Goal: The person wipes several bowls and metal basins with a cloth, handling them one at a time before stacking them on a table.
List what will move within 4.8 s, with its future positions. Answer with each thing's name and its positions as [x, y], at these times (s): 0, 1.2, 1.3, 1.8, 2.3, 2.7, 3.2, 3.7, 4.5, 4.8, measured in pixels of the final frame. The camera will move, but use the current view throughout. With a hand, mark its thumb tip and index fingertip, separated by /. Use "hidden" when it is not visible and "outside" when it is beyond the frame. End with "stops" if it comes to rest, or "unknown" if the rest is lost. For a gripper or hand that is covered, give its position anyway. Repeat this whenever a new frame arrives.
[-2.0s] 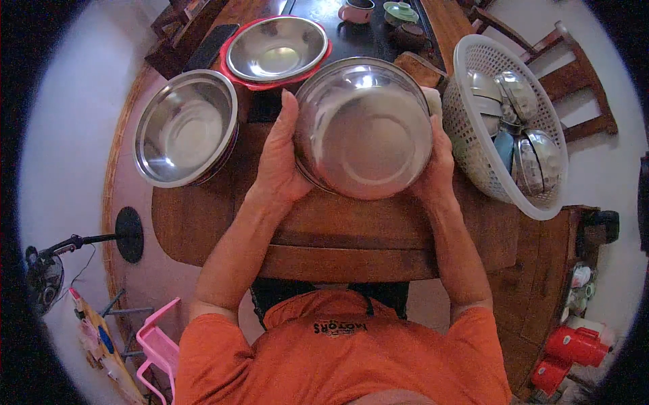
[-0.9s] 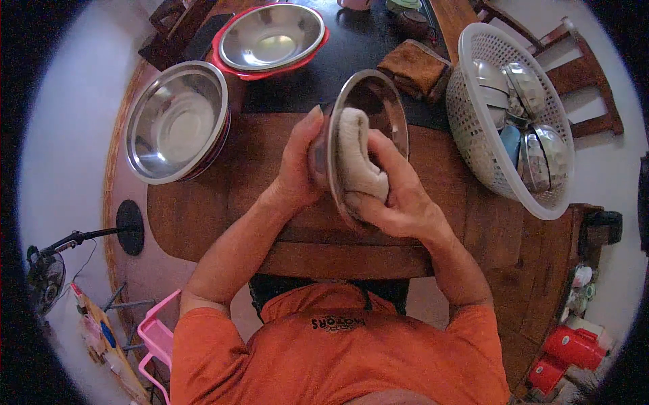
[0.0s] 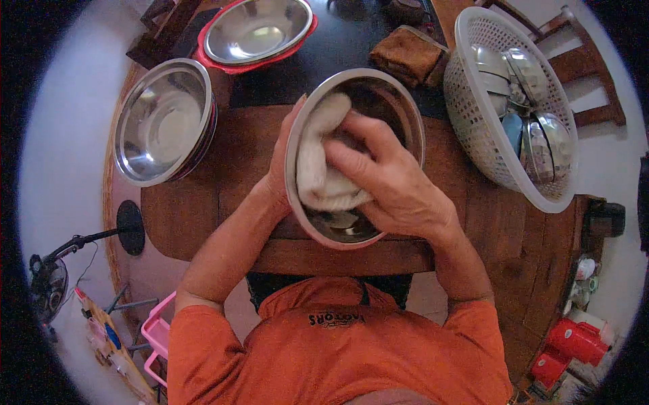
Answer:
deep shiny steel basin: [355, 157] [324, 119] [326, 122] [319, 118] [353, 146] [331, 127] [348, 178] [334, 133] [365, 131] [349, 117]
white cloth with pink trim: [324, 157] [348, 172] [350, 180] [398, 126] [325, 159] [385, 205] [342, 123] [363, 188] [407, 109] [418, 90]
left hand: [297, 100]/[348, 101] [286, 101]/[313, 63] [294, 107]/[316, 67] [264, 81]/[319, 75] [284, 89]/[341, 96] [256, 90]/[308, 77] [289, 90]/[355, 96] [273, 83]/[320, 79] [335, 121]/[335, 67] [318, 136]/[307, 54]
right hand: [352, 180]/[325, 150] [357, 173]/[334, 142] [356, 186]/[333, 155] [417, 141]/[398, 111] [350, 181]/[318, 158] [423, 185]/[395, 162] [356, 178]/[341, 150] [393, 203]/[378, 193] [384, 143]/[373, 121] [417, 100]/[411, 88]

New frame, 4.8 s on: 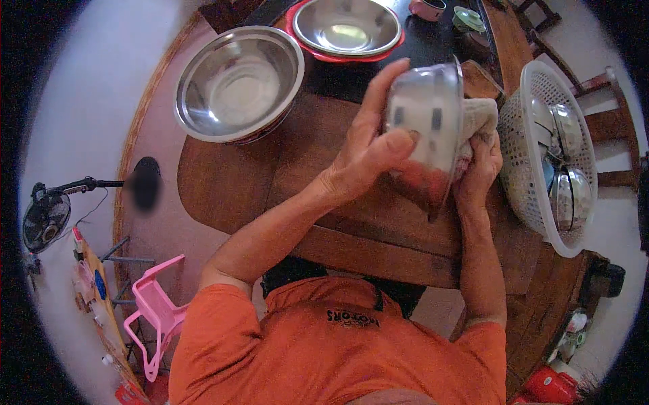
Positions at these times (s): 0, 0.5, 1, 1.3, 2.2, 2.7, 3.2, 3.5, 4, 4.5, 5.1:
deep shiny steel basin: [426, 134] [395, 117] [411, 109] [430, 106] [222, 71] [245, 81] stops
shallow matte steel bowl: [346, 26] [346, 26] [346, 26] [346, 26] [346, 26] [346, 26] [346, 26] [347, 25] [358, 21] [433, 91] [440, 90]
white cloth with pink trim: [477, 124] [444, 141] [466, 133] [454, 168] [437, 132] [436, 133] [433, 132] [434, 133] [431, 130] [448, 131] [456, 132]
left hand: [417, 144]/[404, 68] [366, 132]/[360, 63] [387, 100]/[385, 64] [385, 105]/[377, 55] [165, 82]/[169, 68] [168, 80]/[152, 65] [401, 70]/[401, 41] [379, 54]/[361, 45] [372, 43]/[367, 37] [439, 135]/[436, 134] [428, 133]/[423, 126]
right hand: [475, 132]/[470, 121] [443, 134]/[432, 121] [456, 126]/[457, 114] [477, 119]/[463, 111] [455, 118]/[446, 115] [452, 117]/[442, 115] [450, 118]/[442, 116] [448, 117]/[441, 117] [447, 116]/[438, 113] [459, 117]/[452, 108] [444, 162]/[454, 136]

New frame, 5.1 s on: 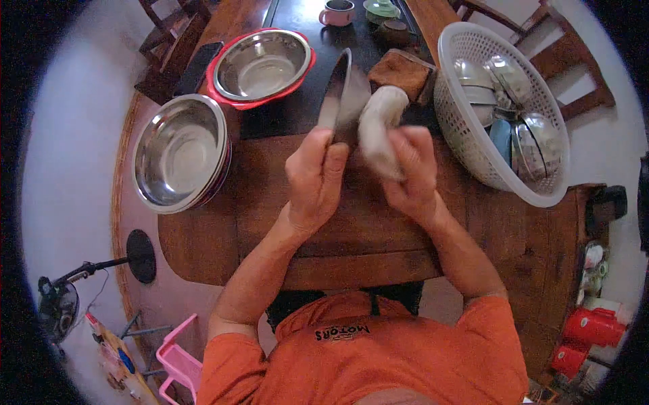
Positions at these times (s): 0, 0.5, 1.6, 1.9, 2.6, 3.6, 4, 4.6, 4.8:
shallow matte steel bowl: [343, 99] [360, 144] [347, 120] [350, 130] [354, 120] [367, 129] [328, 105] [390, 154] [386, 144]
white cloth with pink trim: [380, 130] [383, 135] [399, 173] [419, 111] [430, 109] [347, 146] [362, 127] [375, 132] [380, 134]
left hand: [344, 144]/[342, 138] [360, 189]/[363, 164] [370, 176]/[365, 176] [379, 184]/[371, 178] [319, 138]/[323, 119] [322, 128]/[328, 107] [282, 117]/[268, 90] [331, 141]/[337, 114] [324, 142]/[331, 120]
right hand: [380, 162]/[376, 135] [373, 168]/[379, 126] [415, 117]/[377, 120] [405, 124]/[390, 108] [418, 113]/[393, 106] [354, 174]/[330, 148] [373, 145]/[357, 128] [422, 129]/[404, 117] [403, 134]/[377, 126]

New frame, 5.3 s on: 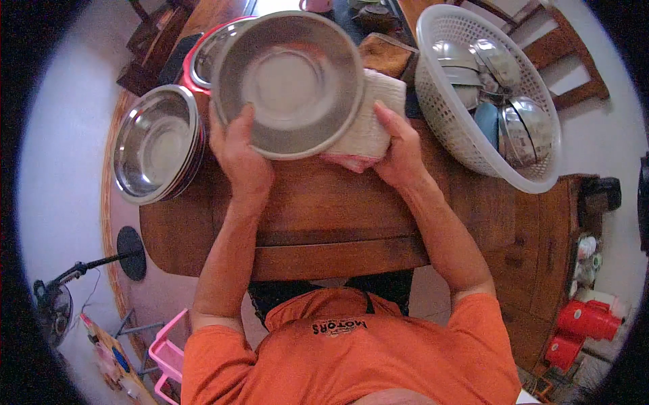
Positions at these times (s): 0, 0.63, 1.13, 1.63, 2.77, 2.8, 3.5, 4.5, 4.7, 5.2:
shallow matte steel bowl: [288, 86] [354, 99] [340, 94] [319, 97] [350, 104] [354, 104] [117, 137] [150, 132] [148, 134] [152, 144]
white cloth with pink trim: [370, 122] [394, 111] [378, 148] [385, 156] hidden hidden [357, 118] [359, 122] [356, 124] [352, 123]
left hand: [246, 107]/[233, 85] [321, 134]/[288, 72] [285, 125]/[264, 73] [270, 122]/[260, 81] [284, 124]/[285, 75] [287, 126]/[289, 75] [84, 169]/[78, 143] [119, 159]/[116, 137] [120, 162]/[115, 138] [97, 169]/[83, 147]
right hand: [376, 104]/[348, 100] [377, 105]/[375, 93] [367, 121]/[350, 118] [410, 90]/[357, 84] [399, 101]/[370, 100] [400, 100]/[371, 99] [378, 96]/[344, 105] [374, 101]/[345, 105] stops

